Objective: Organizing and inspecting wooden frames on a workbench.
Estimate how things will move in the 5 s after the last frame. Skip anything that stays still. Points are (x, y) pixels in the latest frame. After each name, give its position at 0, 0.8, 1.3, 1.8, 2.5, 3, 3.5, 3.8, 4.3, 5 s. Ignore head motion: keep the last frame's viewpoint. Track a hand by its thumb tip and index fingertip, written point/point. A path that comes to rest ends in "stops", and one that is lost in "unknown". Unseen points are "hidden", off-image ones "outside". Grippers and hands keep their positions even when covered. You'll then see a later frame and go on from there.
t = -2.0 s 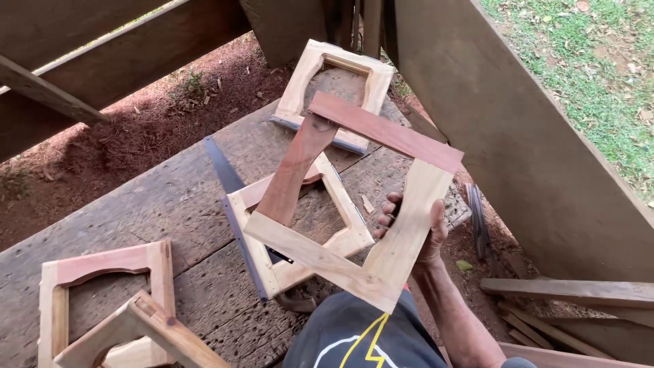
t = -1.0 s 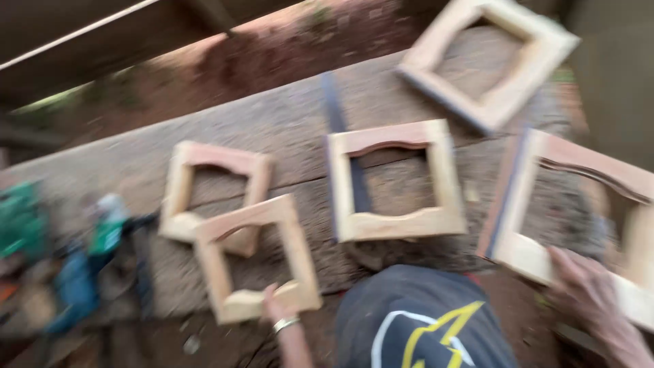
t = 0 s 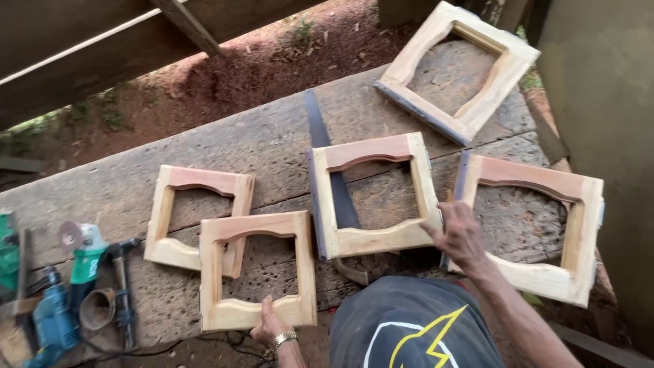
wooden frame with reddish rail, reddish side and dark strip: (526, 227) (526, 227) (526, 227) (553, 212) hidden hidden (218, 281) (173, 287) (159, 296) (192, 270)
wooden frame with pale pink rail and hinges: (257, 271) (255, 279) (260, 284) (289, 262) (345, 219) stops
hinged wooden frame with pink rail and dark strip: (375, 196) (382, 219) (364, 198) (293, 225) stops
plain wooden frame with pink rail: (200, 220) (200, 220) (200, 220) (200, 220) (162, 245) (72, 228) (65, 229) (76, 225) (74, 233) (11, 246)
left hand: (265, 298)/(262, 321) (237, 270)/(193, 275) (238, 303)/(222, 318) unknown
right hand: (420, 228)/(439, 210) (382, 273)/(371, 249) (357, 262)/(353, 234) (462, 214)/(499, 201) unknown

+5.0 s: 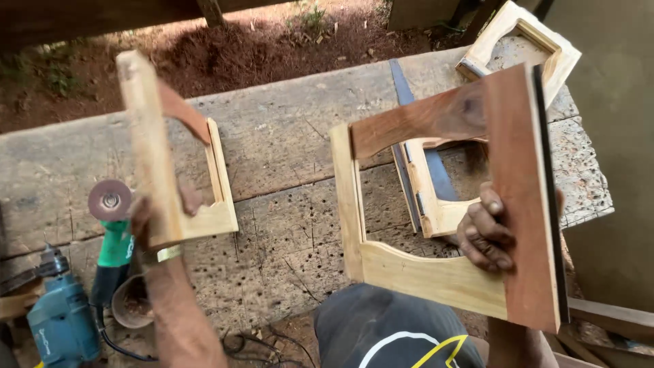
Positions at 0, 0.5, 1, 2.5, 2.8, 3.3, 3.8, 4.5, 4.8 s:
wooden frame with reddish rail, reddish side and dark strip: (445, 199) (408, 193) (338, 213) (436, 166) (373, 191) (356, 201) (351, 198) stops
plain wooden frame with pink rail: (182, 158) (255, 199) (242, 225) (253, 226) (251, 227) (233, 234) (231, 236) (227, 237) (225, 235)
left hand: (184, 202)/(203, 173) (331, 224)/(290, 188) (316, 238)/(298, 224) (316, 271)/(301, 241) (313, 268)/(291, 242) (295, 280)/(274, 251) (307, 282)/(276, 255) (310, 281)/(275, 256) (304, 283)/(280, 256)
right hand: (563, 191)/(498, 210) (433, 200)/(385, 207) (297, 227)/(298, 217) (487, 143)/(438, 166) (363, 190)/(374, 207) (313, 231)/(297, 223) (294, 226)/(311, 201) (296, 225)/(308, 204) (297, 232)/(308, 211)

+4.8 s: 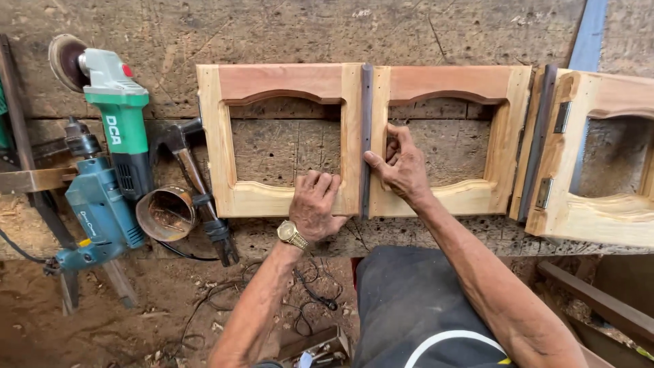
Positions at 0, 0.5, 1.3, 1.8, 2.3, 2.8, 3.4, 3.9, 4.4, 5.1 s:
wooden frame with reddish rail, reddish side and dark strip: (445, 140) (441, 139) (443, 140) (449, 127) (441, 143) (458, 135) stops
plain wooden frame with pink rail: (282, 140) (284, 139) (286, 133) (311, 119) (287, 140) (281, 150) (342, 148) (426, 161) stops
left hand: (356, 216)/(338, 181) (364, 224)/(337, 182) (356, 224)/(339, 185) (358, 214)/(341, 180) (363, 228)/(339, 192) (366, 134)/(329, 130) (372, 124)/(339, 115) (392, 151)/(359, 144) (439, 243)/(411, 246) (578, 210)/(565, 201)
right hand: (366, 159)/(385, 133) (363, 156)/(384, 128) (364, 158)/(387, 130) (362, 155)/(383, 128) (364, 162)/(386, 135) (384, 152)/(394, 132) (475, 259)/(478, 241) (646, 254)/outside outside outside

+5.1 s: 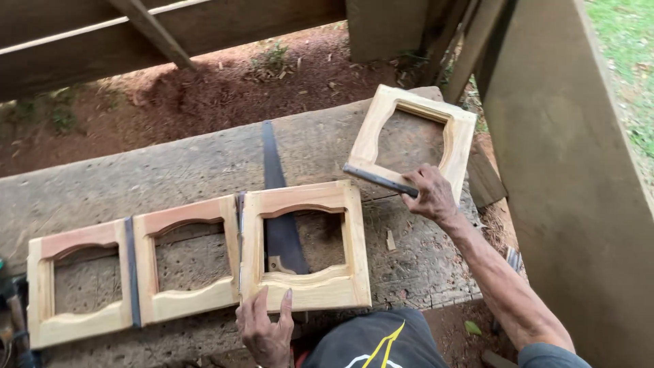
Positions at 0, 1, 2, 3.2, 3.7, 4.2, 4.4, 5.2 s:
wooden frame with pale pink rail and hinges: (305, 245) (314, 247) (377, 252) (463, 242) (386, 243) (346, 240) (345, 240) (336, 242)
hinged wooden frame with pink rail and dark strip: (241, 230) (241, 230) (241, 230) (191, 200) (178, 225) (204, 242) (214, 238) (260, 241)
all-pale wooden frame with dark strip: (412, 141) (462, 229) (471, 250) stops
left hand: (288, 294)/(265, 289) (269, 266)/(247, 260) (333, 281)/(308, 250) (111, 240)/(153, 239) (45, 325)/(131, 259) (188, 312)/(174, 297) (203, 308)/(189, 291) (256, 301)/(252, 279)
right hand: (404, 194)/(407, 175) (471, 290)/(454, 264) (418, 264)/(441, 252) (457, 297)/(466, 291) (404, 273)/(424, 267) (380, 261)/(400, 250) (379, 261)/(395, 249) (370, 271)/(391, 259)

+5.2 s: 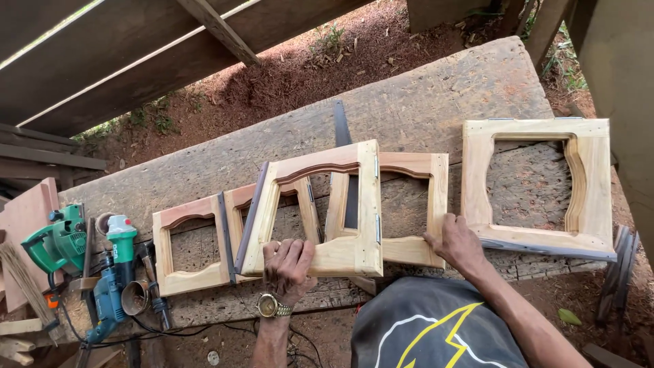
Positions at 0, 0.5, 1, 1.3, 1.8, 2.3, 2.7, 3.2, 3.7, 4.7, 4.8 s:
wooden frame with pale pink rail and hinges: (388, 210) (383, 213) (383, 213) (383, 213) (380, 210) (380, 212) (385, 215) (416, 202) (386, 229) (419, 238) (407, 252)
hinged wooden frame with pink rail and dark strip: (315, 212) (375, 204) (408, 209) (354, 200) (264, 229) (256, 250) (255, 246) (260, 239) (267, 229) (299, 230) (305, 233)
left hand: (316, 262)/(310, 242) (360, 247)/(360, 236) (378, 245)/(385, 237) (342, 238)/(338, 230) (276, 275)/(261, 258) (277, 294)/(254, 276) (274, 286)/(254, 272) (278, 281)/(261, 261) (285, 266)/(265, 254) (303, 256)/(297, 248) (310, 256)/(303, 247)
right hand: (426, 236)/(448, 223) (405, 190)/(436, 139) (481, 203)/(509, 178) (455, 203)/(464, 195) (420, 223)/(434, 201) (389, 269)/(381, 240) (397, 270)/(387, 244) (449, 159)/(405, 157) (454, 191)/(412, 158) (467, 183)/(446, 174) (468, 185)/(441, 173)

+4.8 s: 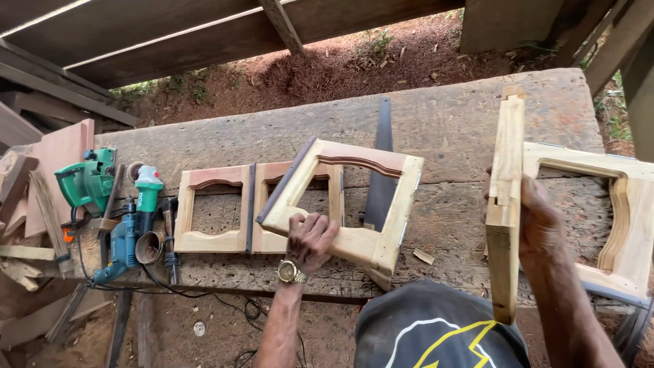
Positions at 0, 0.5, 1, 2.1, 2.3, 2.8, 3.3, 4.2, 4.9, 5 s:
wooden frame with pale pink rail and hinges: (506, 204) (513, 193) (497, 174) (403, 193) (398, 193) (391, 183) (385, 183) (363, 201) (376, 191) (356, 198)
hinged wooden frame with pink rail and dark strip: (345, 204) (346, 201) (352, 203) (382, 199) stops
all-pale wooden frame with dark strip: (582, 220) (582, 220) (582, 220) (582, 220) (582, 220) (582, 211) (582, 207) (581, 206) (568, 204) (565, 198)
left hand: (337, 232)/(334, 222) (337, 239)/(342, 228) (330, 250)/(343, 237) (395, 178)/(420, 188) (424, 184)/(459, 211) (417, 183)/(455, 215) (410, 184)/(448, 213) (391, 190)/(431, 210) (409, 182)/(438, 199) (391, 183)/(428, 197)
right hand: (527, 186)/(494, 174) (533, 180)/(487, 168) (456, 179)/(455, 157) (416, 334)/(403, 324) (454, 308)/(459, 284) (527, 284)/(543, 241) (550, 268)/(553, 237) (543, 256)/(540, 233) (515, 263)/(527, 229) (526, 260)/(536, 229)

